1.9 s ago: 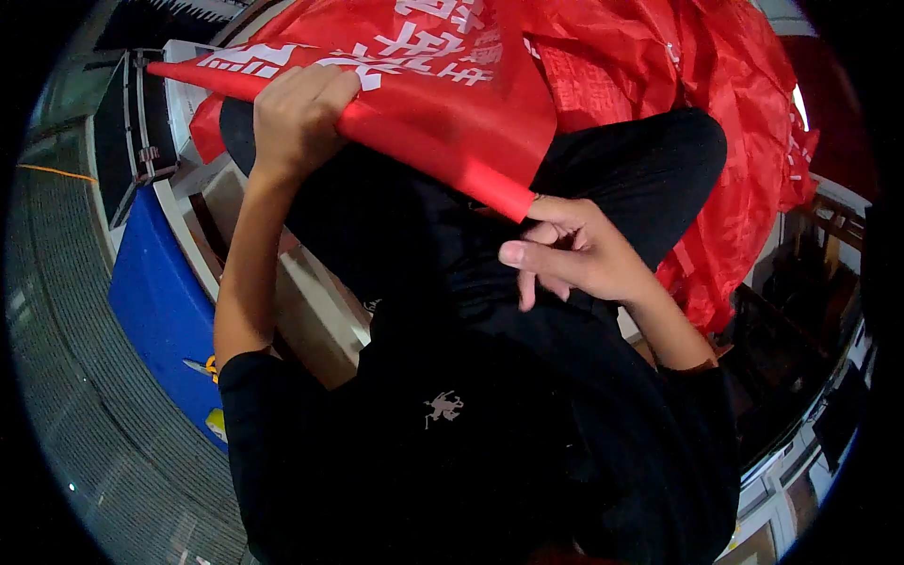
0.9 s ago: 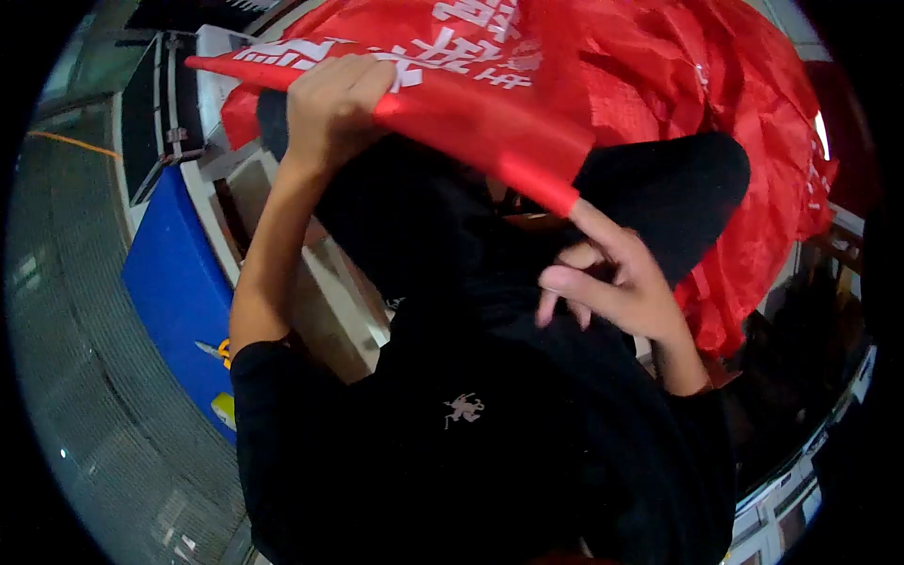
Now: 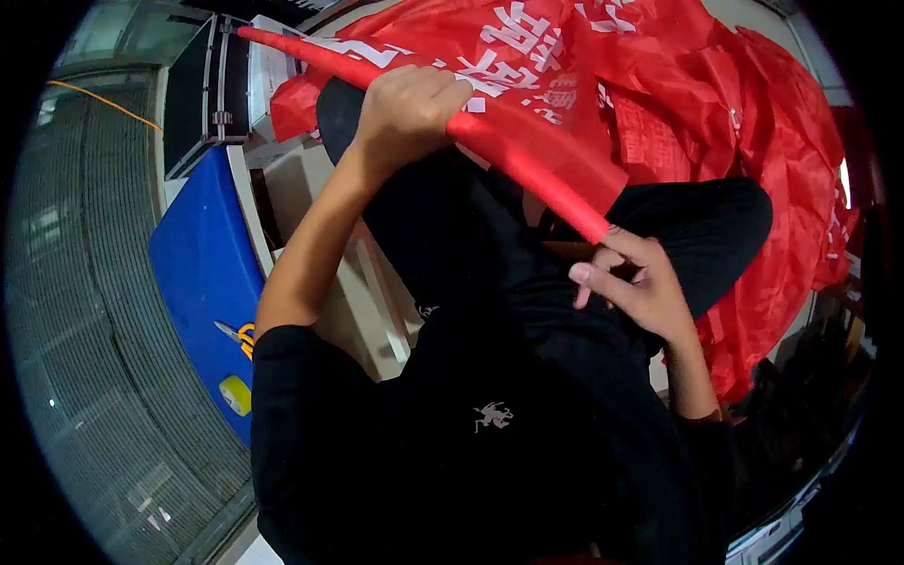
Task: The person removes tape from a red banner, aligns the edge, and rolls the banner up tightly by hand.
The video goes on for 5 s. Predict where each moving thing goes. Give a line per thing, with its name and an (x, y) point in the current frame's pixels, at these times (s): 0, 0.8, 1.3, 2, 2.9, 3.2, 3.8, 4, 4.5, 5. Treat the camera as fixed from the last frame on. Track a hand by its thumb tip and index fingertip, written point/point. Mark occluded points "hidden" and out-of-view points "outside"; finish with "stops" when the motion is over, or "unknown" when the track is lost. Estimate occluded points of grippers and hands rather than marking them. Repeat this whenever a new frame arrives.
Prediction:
red banner with white lettering: (516, 110) (510, 114) (542, 99) (540, 96) (526, 87) (540, 103) (563, 114) (582, 120) (539, 124) (542, 123)
left hand: (468, 111)/(454, 98) (466, 113)/(455, 103) (448, 107)/(428, 76) (394, 113)/(363, 84) (358, 72)/(350, 50) (348, 83)/(342, 63) (346, 79)/(344, 56) (351, 81)/(352, 53) (329, 90)/(324, 72) (328, 91)/(319, 76)
right hand: (580, 269)/(570, 222) (573, 268)/(564, 230) (703, 186)/(681, 200) (684, 238)/(691, 205) (699, 221)/(662, 205) (719, 234)/(665, 207) (674, 226)/(650, 210) (708, 234)/(676, 217) (646, 236)/(628, 218) (652, 226)/(646, 211)

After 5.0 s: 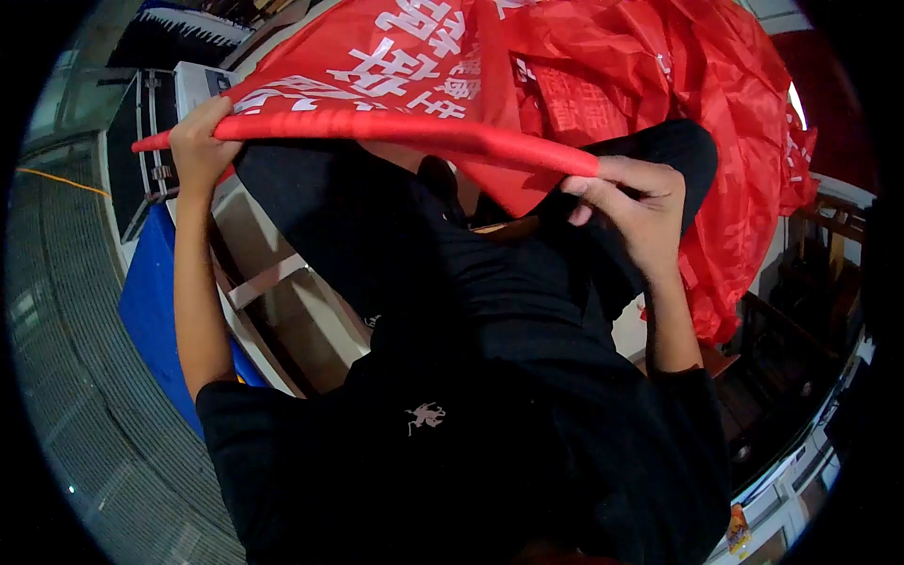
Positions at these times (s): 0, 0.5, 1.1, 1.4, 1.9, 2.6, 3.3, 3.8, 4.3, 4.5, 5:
red banner with white lettering: (441, 102) (438, 97) (429, 101) (430, 103) (432, 94) (418, 89) (441, 83) (405, 83) (393, 88) (389, 95) (432, 100)
left hand: (239, 123)/(227, 111) (238, 124)/(230, 109) (238, 128)/(230, 111) (239, 128)/(230, 112) (241, 125)/(234, 107) (238, 126)/(231, 105) (240, 118)/(236, 97) (243, 119)/(236, 102) (244, 118)/(237, 100) (242, 126)/(237, 105) (249, 120)/(246, 97)
right hand: (580, 178)/(569, 163) (589, 172)/(587, 151) (591, 179)/(586, 163) (582, 176)/(575, 160) (575, 167)/(572, 148) (569, 170)/(563, 146) (585, 175)/(572, 156) (574, 193)/(566, 152) (602, 196)/(551, 176) (562, 207)/(559, 174) (601, 190)/(560, 180)

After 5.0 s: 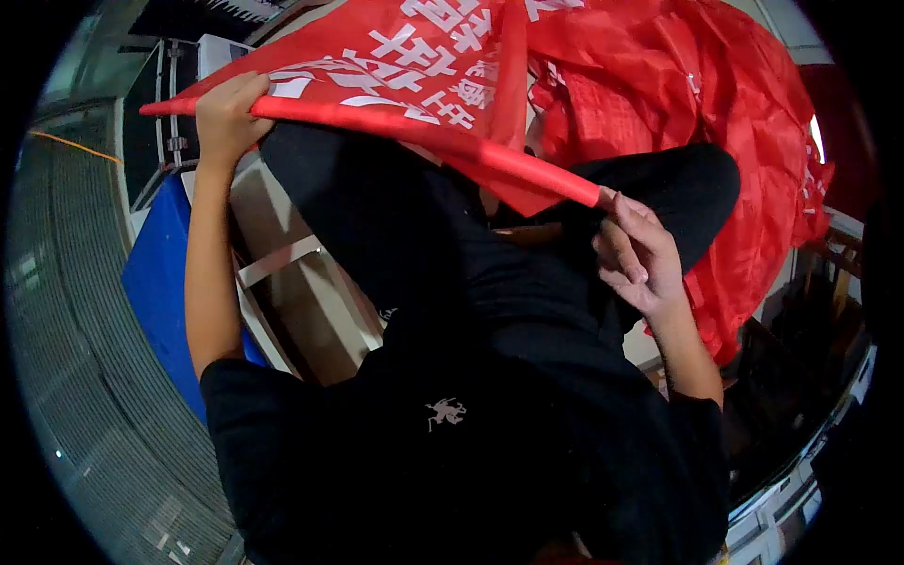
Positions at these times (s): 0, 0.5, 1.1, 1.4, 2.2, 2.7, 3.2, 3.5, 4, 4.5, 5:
red banner with white lettering: (455, 102) (475, 99) (473, 99) (475, 97) (436, 81) (463, 80) (487, 91) (491, 105) (497, 95) (493, 100) (461, 73)
left hand: (269, 103)/(267, 81) (274, 100)/(259, 90) (267, 94)/(260, 80) (274, 97)/(258, 92) (289, 107)/(287, 85) (296, 104)/(293, 77) (284, 94)/(279, 75) (281, 101)/(267, 92) (291, 92)/(282, 79) stops
right hand: (615, 210)/(576, 194) (623, 220)/(606, 190) (625, 218)/(599, 181) (606, 225)/(605, 190) (634, 242)/(623, 219) (638, 228)/(642, 183) (678, 219)/(625, 194) (658, 243)/(628, 221) (632, 233)/(617, 193) (649, 206)/(614, 213) (651, 192)/(640, 181)

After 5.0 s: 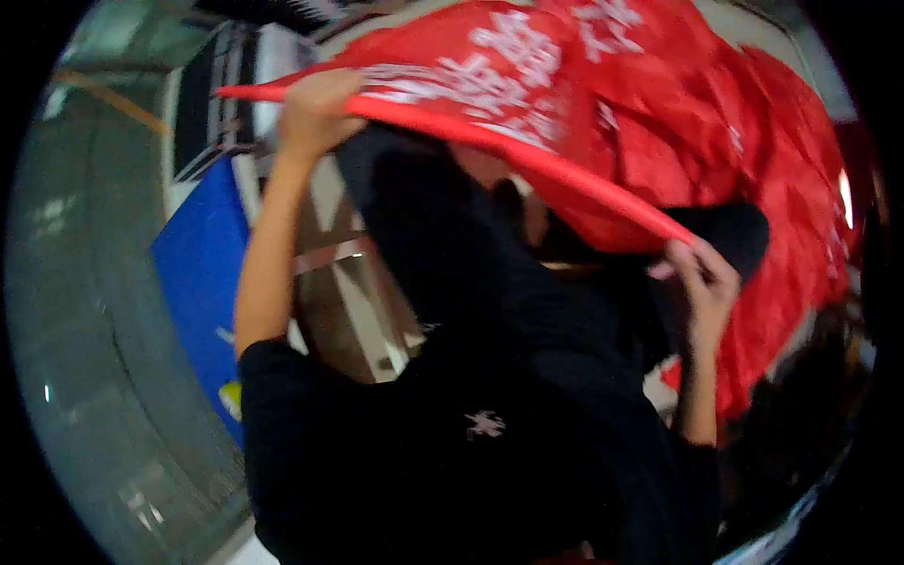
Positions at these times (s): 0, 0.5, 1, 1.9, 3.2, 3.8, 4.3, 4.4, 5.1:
red banner with white lettering: (525, 113) (504, 93) (479, 94) (465, 115) (515, 122) (517, 136) (575, 123) (572, 126) (622, 159)
left hand: (363, 103)/(358, 81) (274, 122)/(264, 110) (249, 139)/(231, 120) (231, 161)/(226, 161) (306, 172)/(307, 164) (300, 164)/(312, 156) (250, 118)/(254, 113) (236, 123)/(240, 117) (552, 171)/(558, 154)
right hand: (679, 243)/(671, 232) (760, 231)/(755, 224) (776, 231)/(763, 215) (789, 236)/(779, 218) (793, 253)/(790, 241) (785, 261)/(782, 246) (786, 246)/(782, 238) (785, 244)/(782, 233) (748, 266)/(732, 255)

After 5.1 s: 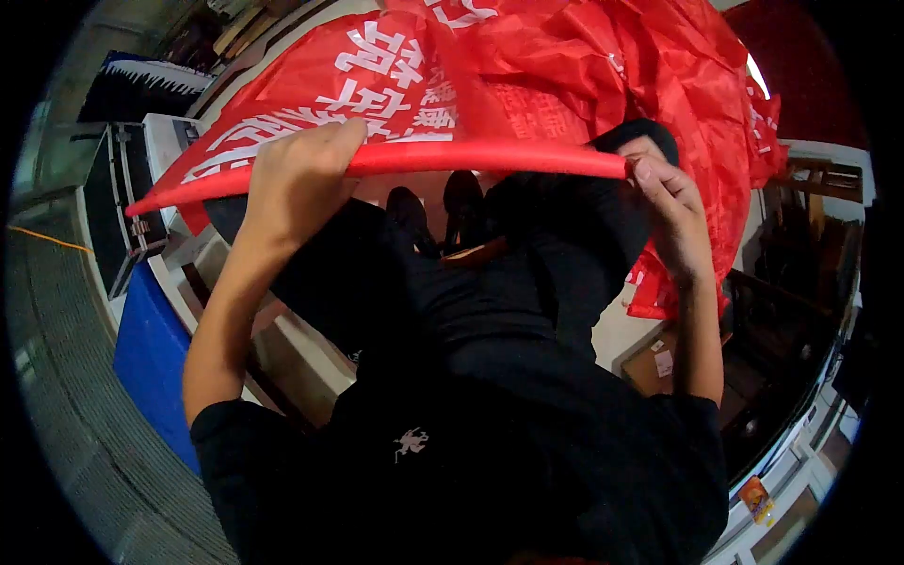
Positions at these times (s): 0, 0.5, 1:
red banner with white lettering: (424, 120) (404, 147) (443, 126)
left hand: (363, 167)/(359, 147) (293, 205)/(288, 186) (318, 158)/(317, 136)
right hand: (640, 171)/(616, 167) (589, 250)/(571, 201) (620, 186)/(589, 201)

